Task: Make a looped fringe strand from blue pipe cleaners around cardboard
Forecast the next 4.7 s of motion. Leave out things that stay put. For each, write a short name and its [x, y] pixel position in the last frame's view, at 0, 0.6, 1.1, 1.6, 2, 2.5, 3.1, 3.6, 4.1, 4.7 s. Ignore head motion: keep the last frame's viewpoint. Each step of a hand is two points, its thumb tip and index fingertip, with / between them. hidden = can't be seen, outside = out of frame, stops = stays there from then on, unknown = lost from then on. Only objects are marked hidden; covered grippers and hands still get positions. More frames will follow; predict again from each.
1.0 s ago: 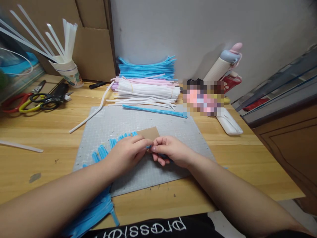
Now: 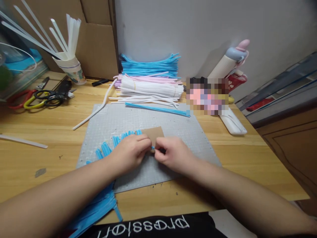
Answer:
small brown cardboard piece: [153, 135] [152, 136] [153, 136] [152, 135] [154, 137] [153, 135] [151, 134] [151, 134] [152, 134] [121, 111]
blue looped fringe strand: [104, 159] [103, 158] [103, 158] [103, 156] [103, 157] [103, 156] [102, 156] [102, 157] [102, 157] [91, 145]
blue pipe cleaner: [154, 149] [189, 177] [200, 162] [192, 185] [189, 145] [193, 181] [186, 183] [172, 146] [190, 145] [162, 128]
left hand: [149, 147]/[148, 153] [149, 147]/[151, 152] [147, 148]/[147, 154] [148, 148]/[148, 154] [149, 147]/[148, 154] [149, 147]/[151, 150] [148, 146]/[150, 150] [147, 141]/[148, 143] [153, 152]/[152, 142] [144, 141]/[150, 120]
right hand: [156, 152]/[159, 155] [153, 148]/[152, 152] [155, 156]/[157, 160] [153, 150]/[154, 153] [156, 153]/[158, 157] [155, 147]/[155, 150] [151, 150]/[155, 152] [176, 150]/[176, 153] [230, 151]/[216, 142] [181, 148]/[179, 150]

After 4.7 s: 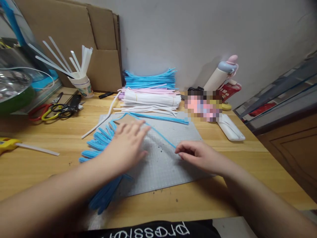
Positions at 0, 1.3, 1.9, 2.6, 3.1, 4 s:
blue pipe cleaner: [161, 136] [134, 145] [134, 146] [134, 146] [131, 138] [134, 132]
blue pipe cleaner: hidden hidden hidden [159, 121] [155, 115] [159, 142]
blue pipe cleaner: [158, 118] [150, 107] [180, 123] [158, 113] [172, 118] [172, 118]
left hand: [145, 148]/[150, 129] [163, 159]/[170, 160] [162, 159]/[168, 161] [162, 160]/[168, 161] [155, 148]/[161, 149] [156, 145]/[155, 142]
right hand: [179, 154]/[177, 156] [156, 110]/[154, 110] [157, 119]/[155, 119] [163, 111]/[156, 109] [159, 117]/[155, 117] [159, 148]/[159, 146]

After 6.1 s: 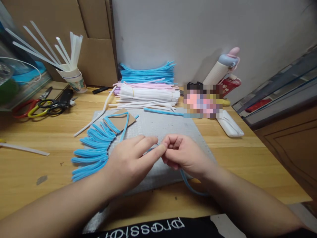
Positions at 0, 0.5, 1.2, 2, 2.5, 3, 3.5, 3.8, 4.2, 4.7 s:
blue pipe cleaner: [123, 136] [126, 128] [122, 129] [124, 128] [126, 132] [129, 129] [130, 132] [128, 132] [129, 130] [131, 130]
blue pipe cleaner: [187, 183] [190, 187] [197, 184] [199, 189] [209, 154] [193, 190] [167, 163] [202, 149] [196, 189] [191, 190]
left hand: [153, 152]/[166, 145] [156, 152]/[156, 151] [152, 155]/[157, 153] [155, 153]/[157, 154] [158, 156]/[155, 160] [159, 157]/[159, 157] [156, 159]/[156, 163] [154, 155]/[154, 159] [158, 156]/[160, 156] [153, 156]/[158, 162]
right hand: [161, 155]/[164, 153] [158, 154]/[167, 155] [160, 154]/[163, 163] [162, 152]/[163, 163] [163, 164]/[175, 171] [162, 157]/[169, 164] [165, 163]/[171, 169] [162, 157]/[169, 164] [164, 155]/[168, 163] [163, 166]/[170, 165]

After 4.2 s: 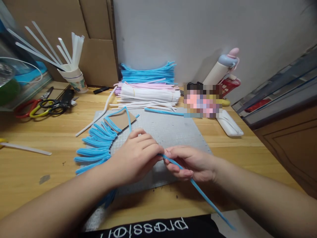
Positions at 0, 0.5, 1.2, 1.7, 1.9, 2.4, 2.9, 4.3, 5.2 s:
blue pipe cleaner: [131, 130] [133, 130] [131, 131] [149, 157] [143, 160] [145, 157] stops
blue pipe cleaner: [197, 187] [192, 188] [190, 134] [150, 136] [140, 151] [142, 155] [135, 164] [134, 165] [133, 167]
blue pipe cleaner: hidden hidden hidden hidden [181, 114] [187, 118] [143, 128] [169, 170] [172, 149]
blue pipe cleaner: [172, 113] [172, 113] [172, 113] [172, 113] [172, 113] [186, 118] hidden [161, 110] [172, 111]
left hand: [159, 155]/[162, 155] [155, 155]/[160, 161] [162, 157]/[160, 157] [141, 121]/[147, 126] [139, 123]/[140, 120] [141, 125]/[143, 127] [144, 125]/[139, 131] [147, 125]/[140, 133] [145, 126]/[142, 132]
right hand: [165, 154]/[169, 162] [165, 165]/[171, 164] [198, 112]/[193, 105] [166, 135]/[150, 131] [156, 115]/[154, 110] [153, 112]/[153, 114] [144, 129]/[145, 131] [144, 133]/[150, 134] [138, 102]/[139, 103]

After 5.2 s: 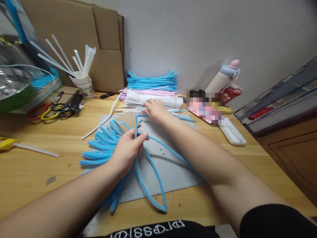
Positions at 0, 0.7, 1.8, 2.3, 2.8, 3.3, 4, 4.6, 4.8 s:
blue pipe cleaner: [151, 161] [153, 173] [154, 174] [154, 174] [155, 174] [158, 172] [156, 173] [147, 176] [147, 174]
blue pipe cleaner: [138, 172] [137, 187] [136, 189] [137, 189] [137, 191] [141, 194] [136, 197] [117, 200] [122, 196]
blue pipe cleaner: [176, 155] [187, 170] [162, 142] [158, 142] [159, 143] [186, 180] [195, 180] [194, 174] [195, 175]
blue pipe cleaner: [176, 117] [165, 118] stops
left hand: [150, 132]/[147, 137] [156, 139]/[158, 148] [158, 145]/[157, 144] [158, 144]/[155, 142] [156, 146]/[154, 147] [155, 154]/[160, 157] [151, 151]/[161, 146] [156, 150]/[157, 149] [156, 148]/[154, 151]
right hand: [143, 108]/[144, 108] [161, 136]/[163, 135] [160, 142]/[160, 144] [159, 145]/[162, 145] [158, 144]/[159, 147] [160, 144]/[164, 151] [159, 148]/[162, 148] [159, 155]/[165, 153] [159, 154]/[164, 153]

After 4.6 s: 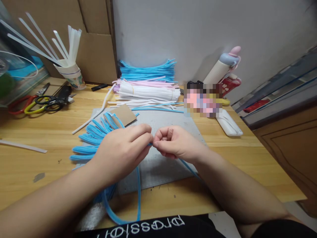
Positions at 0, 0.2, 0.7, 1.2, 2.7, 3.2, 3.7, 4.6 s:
blue pipe cleaner: [139, 171] [139, 169] [139, 171] [137, 189] [135, 194] [138, 189] stops
blue pipe cleaner: [105, 197] [110, 193] [109, 194] [100, 206] [102, 206] [106, 200] [103, 203] [99, 202]
blue pipe cleaner: [188, 167] [189, 167] [196, 172] [156, 151] [160, 160] [196, 192] [190, 190] [191, 191]
left hand: [149, 143]/[150, 143] [149, 141]/[147, 145] [148, 147]/[156, 141] [148, 150]/[149, 157] [154, 156]/[152, 164] [154, 156]/[155, 160] [154, 160]/[153, 165] [153, 162]/[152, 169]
right hand: [152, 149]/[159, 146] [152, 147]/[158, 147] [157, 143]/[162, 149] [156, 156]/[167, 159] [161, 163]/[171, 171] [161, 154]/[162, 163] [158, 163]/[164, 163] [160, 165]/[167, 165]

